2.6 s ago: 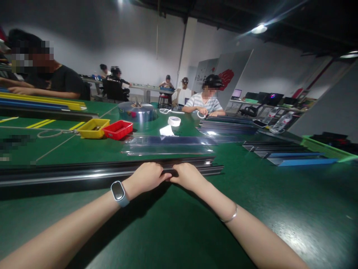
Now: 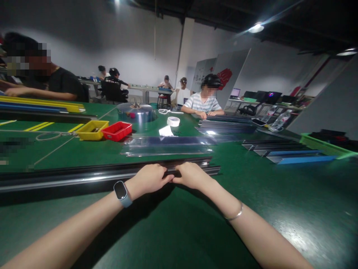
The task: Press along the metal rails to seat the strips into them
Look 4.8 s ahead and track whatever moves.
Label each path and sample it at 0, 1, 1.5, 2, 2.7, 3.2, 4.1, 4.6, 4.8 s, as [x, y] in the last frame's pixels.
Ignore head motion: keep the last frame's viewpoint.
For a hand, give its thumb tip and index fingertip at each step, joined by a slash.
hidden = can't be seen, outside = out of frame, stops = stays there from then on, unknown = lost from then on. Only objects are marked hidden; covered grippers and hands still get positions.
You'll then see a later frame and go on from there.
right hand: [172, 180]/[176, 173] [172, 179]/[180, 174] [174, 179]/[182, 173] [178, 181]/[185, 173] [178, 181]/[185, 173] [173, 183]/[175, 173] [177, 182]/[182, 173] [173, 181]/[179, 173] [170, 183]/[176, 174]

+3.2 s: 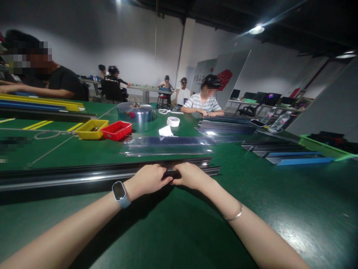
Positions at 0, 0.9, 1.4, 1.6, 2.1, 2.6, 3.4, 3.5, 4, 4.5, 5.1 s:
long black metal rail: [109, 175] [108, 175] [108, 175] [108, 175] [107, 175] [107, 176] [97, 177] stops
left hand: [171, 178]/[166, 173] [171, 178]/[165, 175] [171, 178]/[166, 174] [171, 178]/[165, 174] [174, 176]/[169, 173] [175, 177]/[169, 174] [161, 176]/[155, 175] [163, 177]/[156, 176] [172, 176]/[164, 178] [173, 175]/[164, 178] [173, 175]/[162, 176]
right hand: [172, 183]/[175, 173] [176, 182]/[182, 173] [172, 181]/[178, 173] [169, 183]/[175, 174] [169, 178]/[175, 174] [167, 180]/[176, 175] [164, 184]/[173, 175] [163, 184]/[173, 175] [164, 182]/[172, 175] [165, 181]/[172, 176] [171, 178]/[172, 175]

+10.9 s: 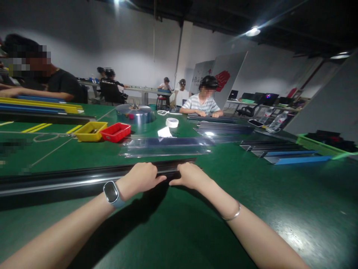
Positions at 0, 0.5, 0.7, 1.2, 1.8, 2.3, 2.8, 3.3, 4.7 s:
left hand: [166, 177]/[152, 177] [172, 179]/[164, 176] [171, 178]/[164, 176] [171, 177]/[164, 176] [173, 177]/[162, 176] [172, 176]/[162, 175] [172, 176]/[161, 176] [173, 178]/[159, 179] [174, 178]/[163, 178]

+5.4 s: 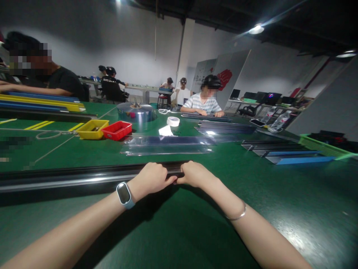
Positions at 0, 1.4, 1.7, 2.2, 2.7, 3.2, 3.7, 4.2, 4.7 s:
left hand: [176, 177]/[163, 178] [176, 178]/[162, 177] [181, 179]/[163, 179] [181, 180]/[168, 178] [181, 180]/[172, 176] stops

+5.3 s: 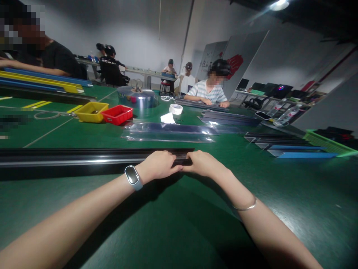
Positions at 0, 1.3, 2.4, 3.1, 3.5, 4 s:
right hand: [181, 169]/[186, 161] [182, 167]/[187, 162] [181, 168]/[188, 162] [182, 169]/[184, 162] [182, 169]/[182, 161] [181, 169]/[179, 163]

